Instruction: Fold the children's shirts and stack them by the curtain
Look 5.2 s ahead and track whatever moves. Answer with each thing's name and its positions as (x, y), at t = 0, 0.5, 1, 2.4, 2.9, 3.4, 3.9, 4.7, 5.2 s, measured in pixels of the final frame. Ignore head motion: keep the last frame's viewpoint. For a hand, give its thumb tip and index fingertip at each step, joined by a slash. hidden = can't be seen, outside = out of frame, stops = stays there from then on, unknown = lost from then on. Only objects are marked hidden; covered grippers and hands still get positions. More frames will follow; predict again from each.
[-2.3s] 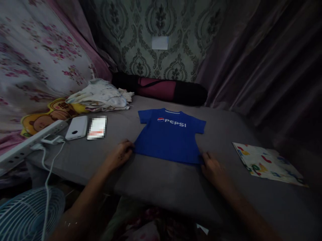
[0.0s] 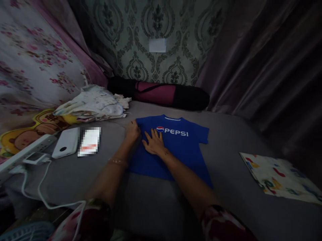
left hand: (139, 127)/(137, 123) (151, 153)/(149, 143) (146, 158)/(144, 149) unknown
right hand: (143, 140)/(145, 132) (181, 153)/(183, 143) (196, 181)/(192, 167) (201, 174)/(199, 172) (199, 177)/(195, 172) (195, 182)/(189, 178) (196, 143)/(191, 139) (180, 125)/(184, 121) (183, 136)/(187, 131)

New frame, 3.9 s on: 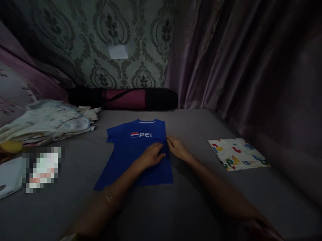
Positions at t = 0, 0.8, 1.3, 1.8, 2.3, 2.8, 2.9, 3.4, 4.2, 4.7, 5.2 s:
left hand: (164, 154)/(165, 146) (169, 172)/(168, 156) (147, 147)/(151, 144) (145, 150)/(149, 146) (143, 149)/(147, 145) (143, 147)/(144, 144) (143, 146)/(144, 144) (144, 147)/(144, 145) (144, 147)/(145, 145) (144, 148)/(146, 145) (144, 149)/(147, 146)
right hand: (167, 141)/(164, 138) (154, 126)/(159, 122) (157, 137)/(161, 131) (155, 152)/(159, 142) (151, 150)/(156, 149) (150, 128)/(151, 126) (152, 128)/(151, 126) (158, 128)/(157, 128) (161, 124)/(158, 124) (153, 127)/(159, 123) (156, 126)/(160, 122)

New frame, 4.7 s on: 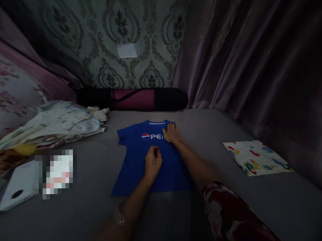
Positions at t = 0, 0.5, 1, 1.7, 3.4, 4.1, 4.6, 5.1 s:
left hand: (158, 150)/(159, 148) (158, 152)/(161, 149) (157, 152)/(160, 150) (128, 163)/(128, 158) (121, 166)/(123, 172) (136, 166)/(136, 173) (141, 178)/(138, 175) (137, 175)/(139, 176)
right hand: (163, 129)/(169, 124) (168, 127)/(170, 123) (169, 133)/(171, 128) (171, 172)/(171, 159) (126, 124)/(126, 126) (153, 128)/(152, 129) (153, 130)/(153, 128) unknown

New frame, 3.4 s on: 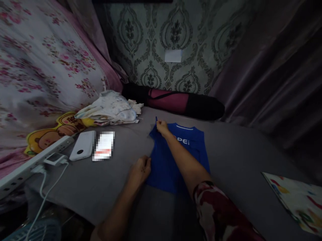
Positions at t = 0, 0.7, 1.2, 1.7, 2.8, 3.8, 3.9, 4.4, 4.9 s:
blue Pepsi children's T-shirt: (176, 157) (182, 160) stops
left hand: (149, 159)/(150, 165) (165, 164)/(162, 170) (167, 177)/(163, 173) (164, 173)/(164, 174) (165, 169)/(168, 160) (162, 161)/(164, 157) (158, 159)/(159, 153) (163, 167)/(165, 159) (163, 168)/(165, 161)
right hand: (158, 122)/(156, 124) (181, 133)/(180, 133) (180, 134)/(180, 132) unknown

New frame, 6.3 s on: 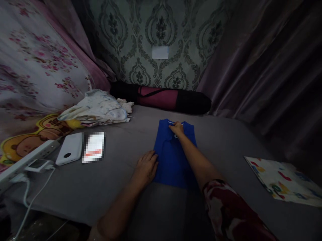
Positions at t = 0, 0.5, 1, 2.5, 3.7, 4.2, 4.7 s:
left hand: (156, 162)/(158, 156) (157, 162)/(159, 156) (157, 162)/(159, 156) (165, 166)/(164, 156) (165, 168)/(165, 158) (165, 169)/(165, 158) (168, 170)/(166, 158)
right hand: (170, 126)/(173, 124) (166, 127)/(164, 127) (162, 125)/(161, 126) (176, 123)/(180, 119) (161, 127)/(163, 125) (161, 124)/(164, 121) (181, 143)/(184, 136)

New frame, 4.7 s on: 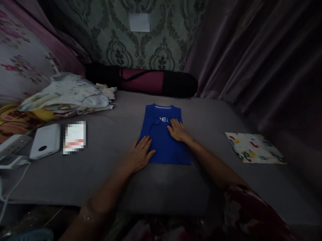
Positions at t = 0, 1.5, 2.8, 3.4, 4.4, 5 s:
left hand: (154, 150)/(153, 140) (140, 153)/(145, 149) (159, 147)/(161, 138) (161, 149)/(162, 139) (151, 142)/(150, 132) (152, 147)/(153, 146)
right hand: (168, 125)/(171, 119) (188, 157)/(180, 153) (173, 149)/(169, 138) (168, 152)/(163, 142) (177, 144)/(176, 134) (175, 149)/(171, 145)

